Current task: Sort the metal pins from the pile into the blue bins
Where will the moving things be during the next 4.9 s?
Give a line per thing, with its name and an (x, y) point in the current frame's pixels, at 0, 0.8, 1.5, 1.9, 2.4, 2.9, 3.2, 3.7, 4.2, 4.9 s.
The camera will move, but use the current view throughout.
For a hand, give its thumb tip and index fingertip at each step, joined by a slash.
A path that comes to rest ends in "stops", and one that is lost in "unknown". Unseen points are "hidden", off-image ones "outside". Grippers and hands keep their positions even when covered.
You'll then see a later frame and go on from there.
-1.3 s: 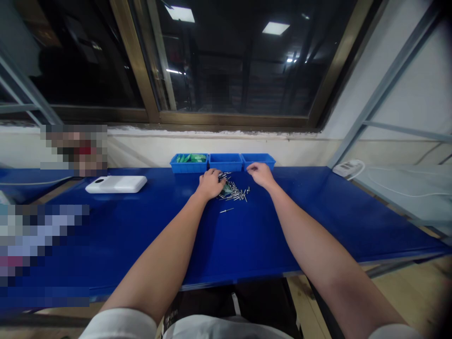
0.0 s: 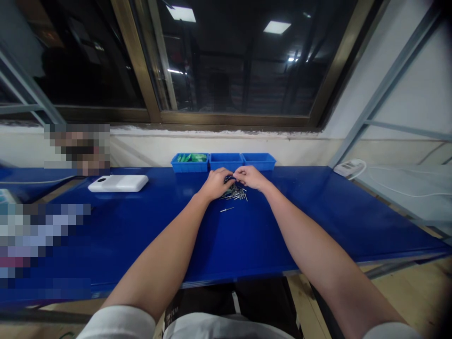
metal pin: (234, 175) (233, 176) (249, 164) hidden hidden hidden hidden hidden hidden hidden
left hand: (234, 181)/(234, 176) (230, 175)/(231, 176) (221, 174)/(224, 172) (222, 176)/(224, 174) (222, 178)/(223, 175) (223, 178)/(223, 175) (224, 176)/(224, 176) (221, 172)/(219, 167) (232, 182)/(225, 173) (226, 178)/(227, 170)
right hand: (234, 175)/(236, 179) (236, 178)/(235, 176) (250, 168)/(248, 161) (238, 169)/(234, 160) (236, 166)/(232, 165) (236, 167)/(232, 164) (235, 167)/(231, 163) (238, 165)/(235, 157) (240, 184)/(238, 186) (240, 184)/(240, 185)

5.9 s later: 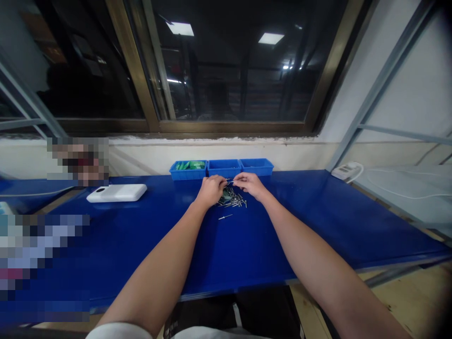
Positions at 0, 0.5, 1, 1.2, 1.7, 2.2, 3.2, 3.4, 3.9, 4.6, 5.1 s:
metal pin: (231, 182) (248, 171) hidden hidden hidden hidden hidden hidden hidden hidden hidden
metal pin: hidden hidden hidden hidden hidden hidden (232, 181) (230, 183) (249, 174) hidden hidden
left hand: (226, 183)/(227, 184) (211, 174)/(207, 183) (214, 181)/(214, 181) (213, 181)/(212, 179) (225, 188)/(217, 181) (224, 183)/(222, 178) (229, 183)/(231, 184) (225, 182)/(228, 184) (216, 180)/(215, 172) (220, 185)/(220, 183) (222, 187)/(223, 185)
right hand: (234, 183)/(234, 181) (250, 175)/(248, 169) (249, 177)/(250, 164) (248, 179)/(249, 164) (232, 188)/(235, 190) (234, 187)/(234, 190) (233, 177)/(236, 186) (232, 181)/(233, 182) (248, 176)/(246, 171) (241, 184)/(234, 178) (236, 186)/(229, 183)

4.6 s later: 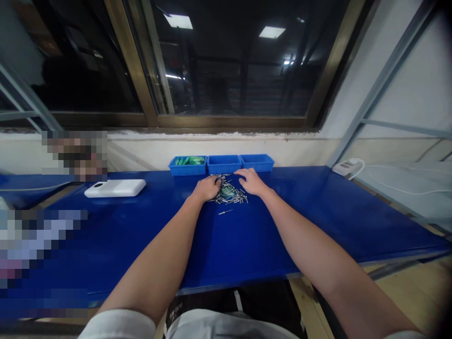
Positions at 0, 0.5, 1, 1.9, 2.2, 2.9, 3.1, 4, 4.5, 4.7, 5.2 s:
left hand: (220, 181)/(220, 179) (221, 183)/(223, 180) (221, 181)/(222, 177) (226, 179)/(227, 183) (226, 178)/(227, 176) (220, 178)/(220, 172) (220, 179)/(219, 174) (229, 186)/(228, 183) (229, 186)/(227, 184) (229, 186)/(228, 182) (229, 180)/(231, 177)
right hand: (241, 180)/(234, 173) (236, 182)/(229, 179) (235, 182)/(232, 180) (233, 174)/(234, 181) (235, 174)/(234, 175) (250, 170)/(253, 158) (250, 170)/(253, 158) (232, 186)/(232, 186) (234, 187)/(233, 188) (235, 185)/(234, 188) (237, 177)/(236, 182)

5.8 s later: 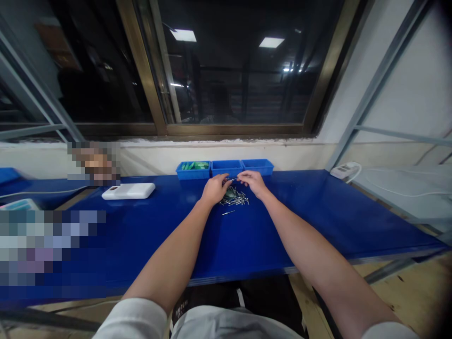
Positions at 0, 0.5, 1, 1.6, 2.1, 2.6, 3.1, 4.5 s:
metal pin: (234, 179) (253, 168) hidden hidden hidden hidden hidden hidden
metal pin: hidden hidden hidden hidden (232, 181) (233, 181) (239, 174) hidden
left hand: (230, 181)/(230, 176) (222, 182)/(223, 179) (222, 184)/(223, 180) (226, 186)/(225, 185) (229, 183)/(230, 179) (228, 181)/(230, 182) (228, 180)/(226, 174) (224, 186)/(226, 186)
right hand: (240, 177)/(238, 177) (254, 171)/(254, 164) (254, 172)/(254, 162) (234, 186)/(232, 184) (236, 179)/(236, 186) (236, 176)/(238, 185) (242, 174)/(241, 173) (237, 187)/(236, 186)

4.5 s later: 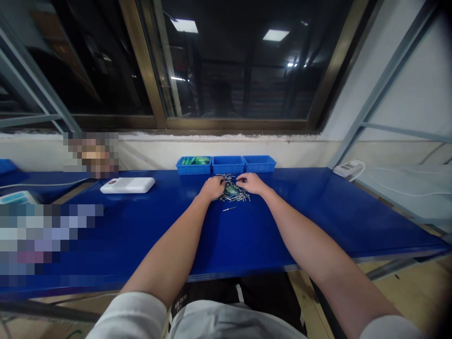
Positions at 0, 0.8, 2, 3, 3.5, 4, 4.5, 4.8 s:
metal pin: hidden (234, 188) (233, 176) hidden hidden hidden hidden hidden
right hand: (238, 183)/(236, 182) (236, 190)/(235, 191) (237, 177)/(236, 175) (247, 175)/(249, 164) (238, 183)/(234, 178) (235, 182)/(233, 176) (235, 179)/(234, 181) (236, 177)/(235, 179)

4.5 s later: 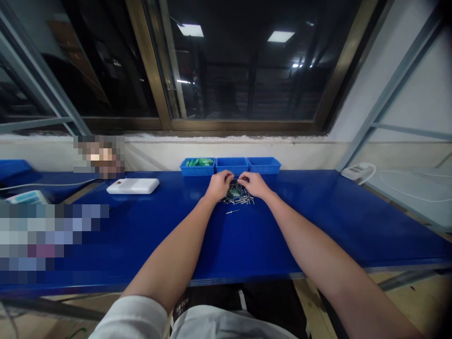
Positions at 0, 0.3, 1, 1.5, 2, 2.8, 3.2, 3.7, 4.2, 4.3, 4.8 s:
metal pin: (236, 180) (237, 179) (259, 164) hidden hidden hidden hidden hidden hidden hidden hidden
left hand: (232, 176)/(234, 177) (233, 178)/(236, 178) (222, 177)/(224, 172) (215, 182)/(216, 180) (223, 184)/(219, 186) (235, 183)/(235, 183) (235, 181)/(237, 182) (235, 179)/(235, 175) (221, 179)/(222, 179) (221, 179)/(222, 179) (215, 181)/(215, 180)
right hand: (239, 181)/(238, 183) (240, 178)/(239, 180) (259, 170)/(259, 165) (253, 177)/(251, 171) (242, 186)/(240, 182) (241, 180)/(241, 185) (240, 180)/(239, 183) (246, 169)/(241, 174) (265, 161)/(261, 162) (264, 162)/(261, 162) (258, 167)/(258, 164)

